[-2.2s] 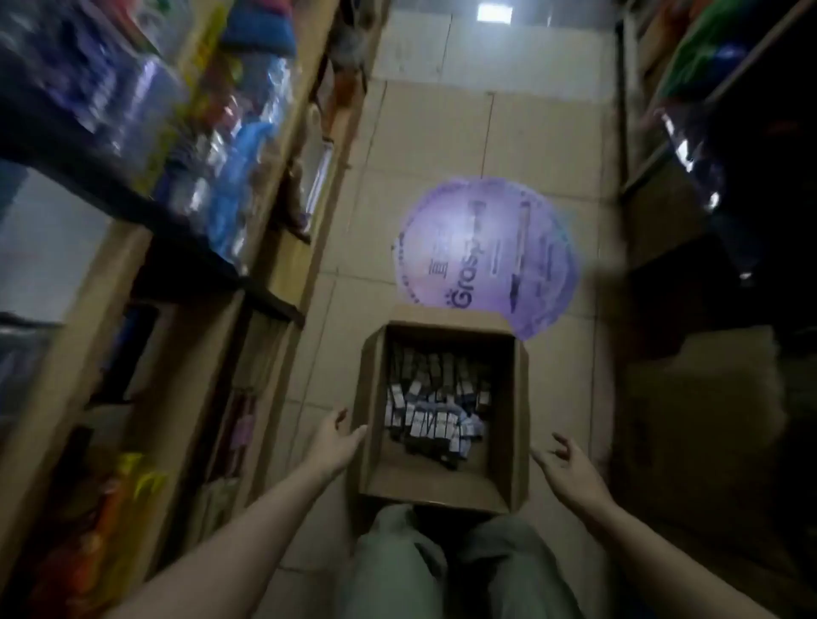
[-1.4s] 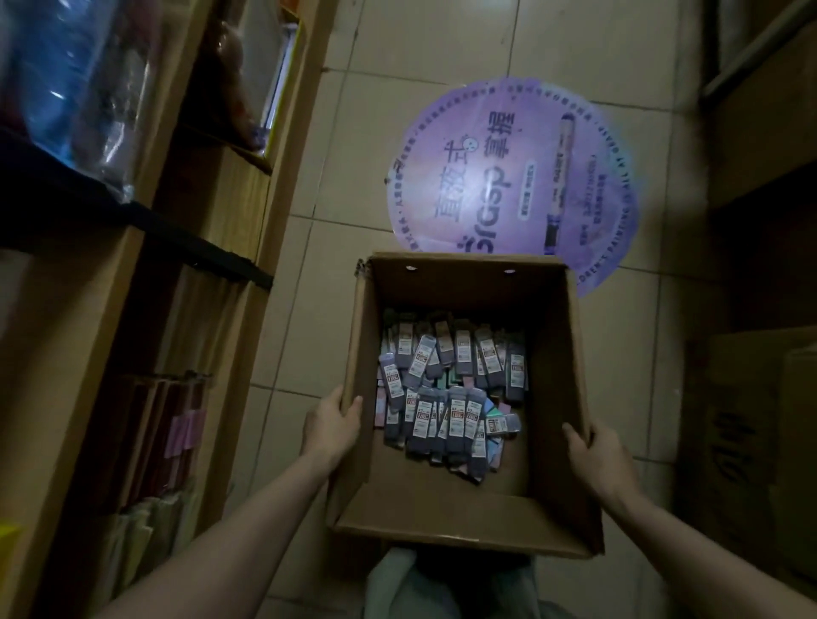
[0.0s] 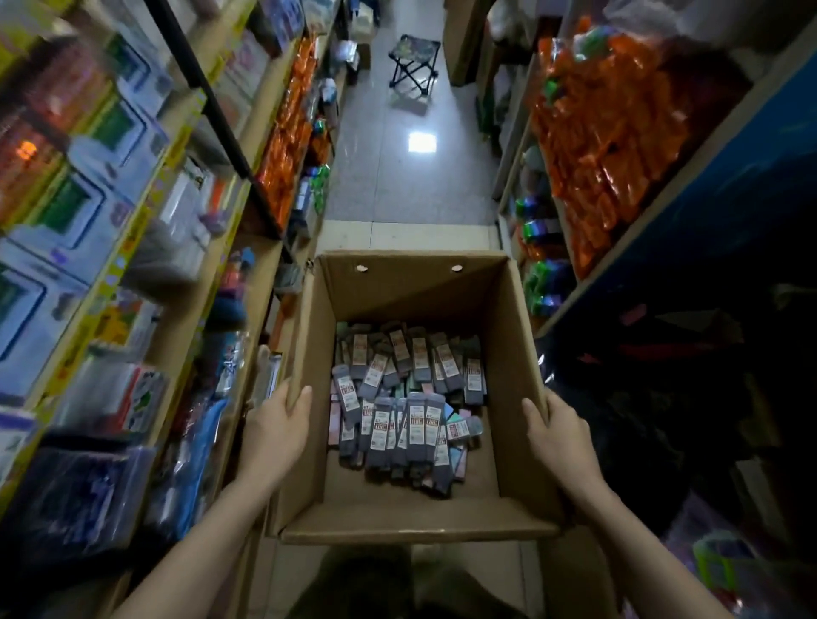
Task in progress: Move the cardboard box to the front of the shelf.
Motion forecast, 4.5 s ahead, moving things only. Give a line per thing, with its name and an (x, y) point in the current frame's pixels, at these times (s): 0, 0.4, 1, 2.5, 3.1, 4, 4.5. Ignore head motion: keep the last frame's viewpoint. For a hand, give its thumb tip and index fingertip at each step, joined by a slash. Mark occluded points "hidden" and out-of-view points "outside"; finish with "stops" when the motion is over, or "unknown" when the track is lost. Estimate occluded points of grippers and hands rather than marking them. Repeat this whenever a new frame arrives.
open cardboard box: (416, 398) (427, 229) (442, 82) outside outside outside outside
left hand: (306, 387)/(302, 395) (345, 205)/(342, 216) (381, 62)/(380, 72) outside outside outside outside
right hand: (523, 398)/(522, 394) (508, 225)/(508, 228) (508, 71)/(509, 76) outside outside outside outside

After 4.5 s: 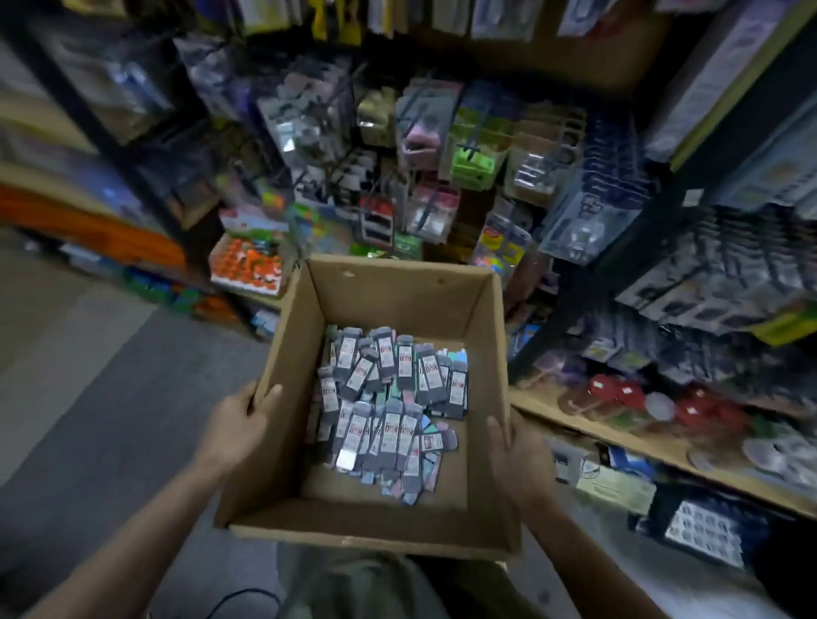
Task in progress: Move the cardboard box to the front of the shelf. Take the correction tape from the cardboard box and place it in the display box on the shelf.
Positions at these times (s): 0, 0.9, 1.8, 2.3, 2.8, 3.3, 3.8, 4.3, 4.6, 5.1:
open cardboard box: (383, 406) (225, 421) (289, 451) (312, 453) stops
left hand: (278, 387)/(278, 396) (132, 472)/(136, 474) (248, 493)/(250, 496) (268, 493)/(263, 500) (309, 457)/(302, 459) (317, 452)/(308, 456) (307, 454)/(305, 448) (311, 459)/(303, 453) (315, 456)/(311, 452) (309, 450)/(304, 444)
right hand: (492, 417)/(492, 429) (292, 374)/(303, 371) (320, 412)/(321, 412) (341, 415)/(343, 406) (332, 439)/(336, 430) (328, 434)/(325, 424) (325, 434)/(319, 425) (336, 445)/(332, 430) (336, 441)/(332, 430) (325, 430)/(321, 424)

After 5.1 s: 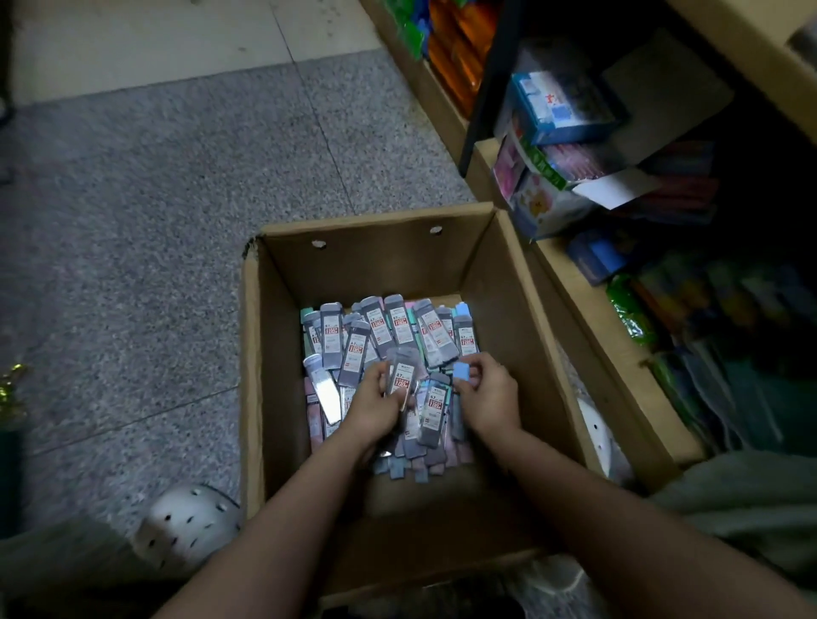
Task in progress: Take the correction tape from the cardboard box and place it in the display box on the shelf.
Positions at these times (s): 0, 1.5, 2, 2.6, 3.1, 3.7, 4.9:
grey correction tape packs: (402, 380) outside outside outside outside outside outside
blue correction tape pack: (461, 380) outside outside outside outside outside hidden
left hand: (402, 389)/(404, 369) outside outside outside outside outside outside
right hand: (458, 382)/(459, 364) outside outside outside outside outside outside

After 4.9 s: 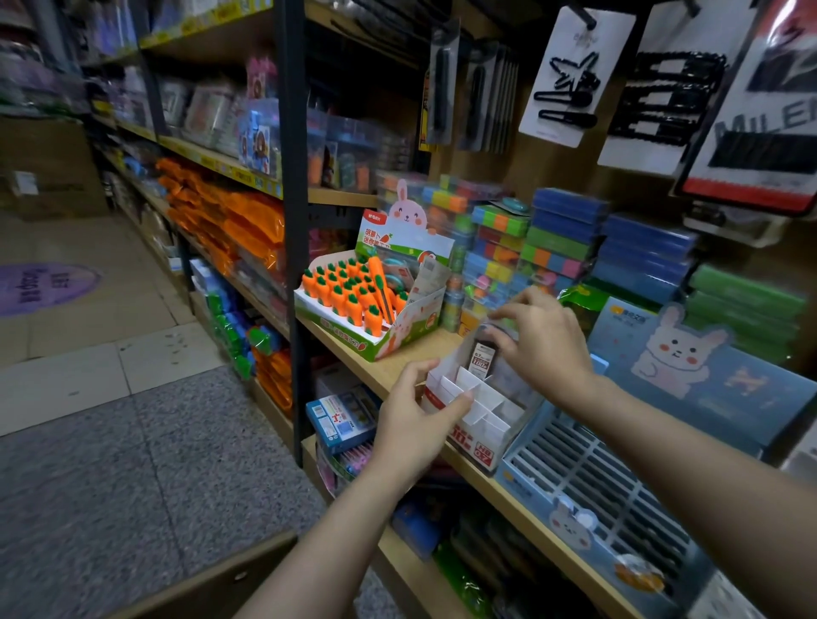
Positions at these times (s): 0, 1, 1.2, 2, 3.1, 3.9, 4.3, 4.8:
grey correction tape packs: hidden hidden hidden outside outside (257, 577) (370, 504) (423, 472)
pink correction tape pack: hidden hidden hidden hidden outside (259, 607) (409, 539) (625, 401)
left hand: (471, 392)/(446, 361) outside outside outside outside (249, 596)/(253, 569) (368, 515)/(384, 488) (422, 474)/(436, 460)
right hand: (482, 325)/(491, 315) outside outside outside outside (274, 583)/(273, 527) (409, 504)/(428, 447) (631, 371)/(659, 344)

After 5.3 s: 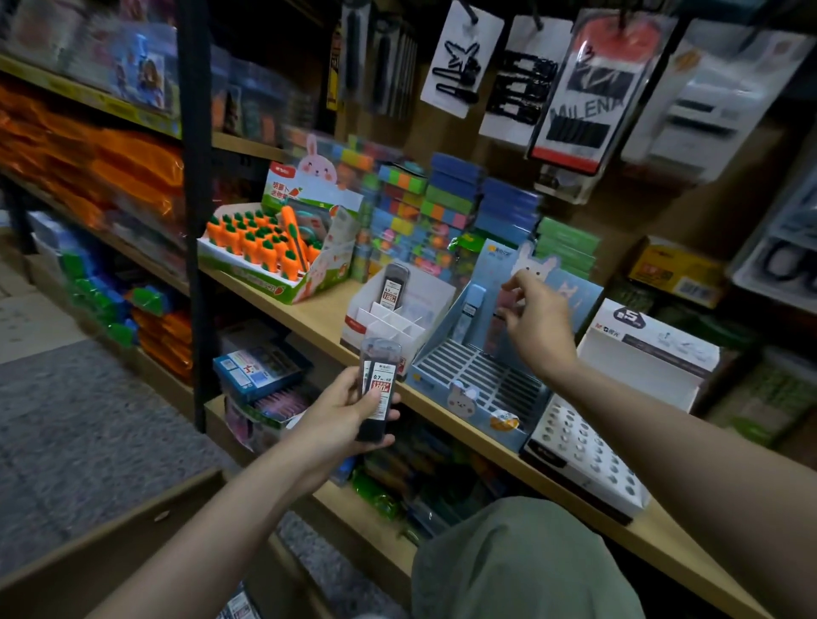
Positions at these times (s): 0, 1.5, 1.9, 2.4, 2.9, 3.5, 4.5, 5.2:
grey correction tape packs: (377, 387) (365, 377) (377, 346) (406, 265) (393, 285) (391, 290) hidden hidden
left hand: (379, 387)/(388, 368) (373, 379)/(377, 361) (381, 354)/(388, 344) (390, 308)/(354, 291) (389, 312)/(364, 297) (393, 310)/(364, 296) outside outside
right hand: (507, 309)/(501, 292) (379, 351)/(373, 337) (384, 323)/(381, 304) (411, 245)/(416, 235) (392, 273)/(398, 260) (395, 285)/(393, 258) outside outside

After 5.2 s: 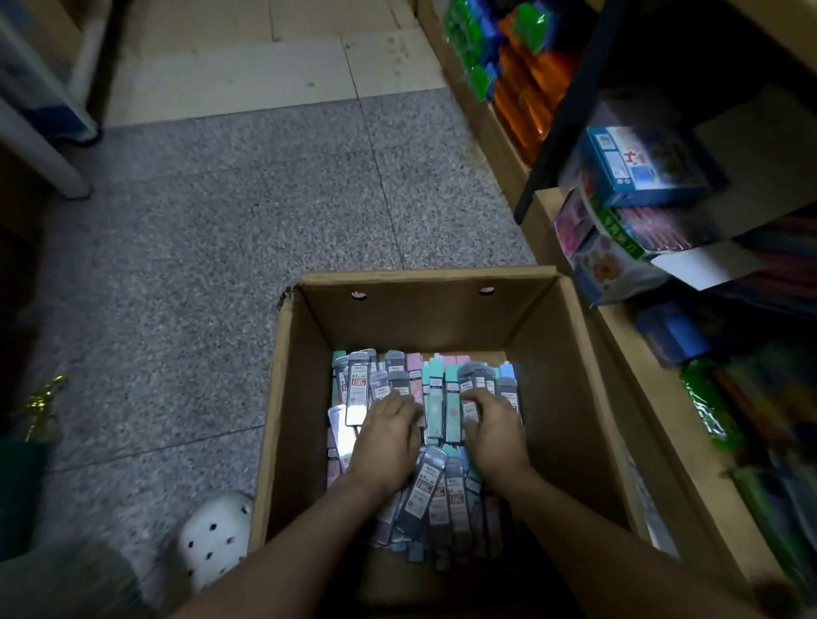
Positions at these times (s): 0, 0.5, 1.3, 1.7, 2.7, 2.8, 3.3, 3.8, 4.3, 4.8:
grey correction tape pack: (400, 387) (404, 394) (403, 395) (496, 318) outside outside outside outside outside hidden
mint green correction tape pack: (452, 402) (452, 388) (438, 401) (566, 338) hidden hidden hidden hidden hidden hidden
left hand: (419, 418)/(425, 404) (403, 392)/(412, 397) (404, 405)/(404, 389) (500, 340)/(512, 264) outside outside outside outside outside outside
right hand: (469, 417)/(463, 390) (437, 434)/(437, 404) (439, 400)/(445, 369) (566, 315)/(587, 268) unknown

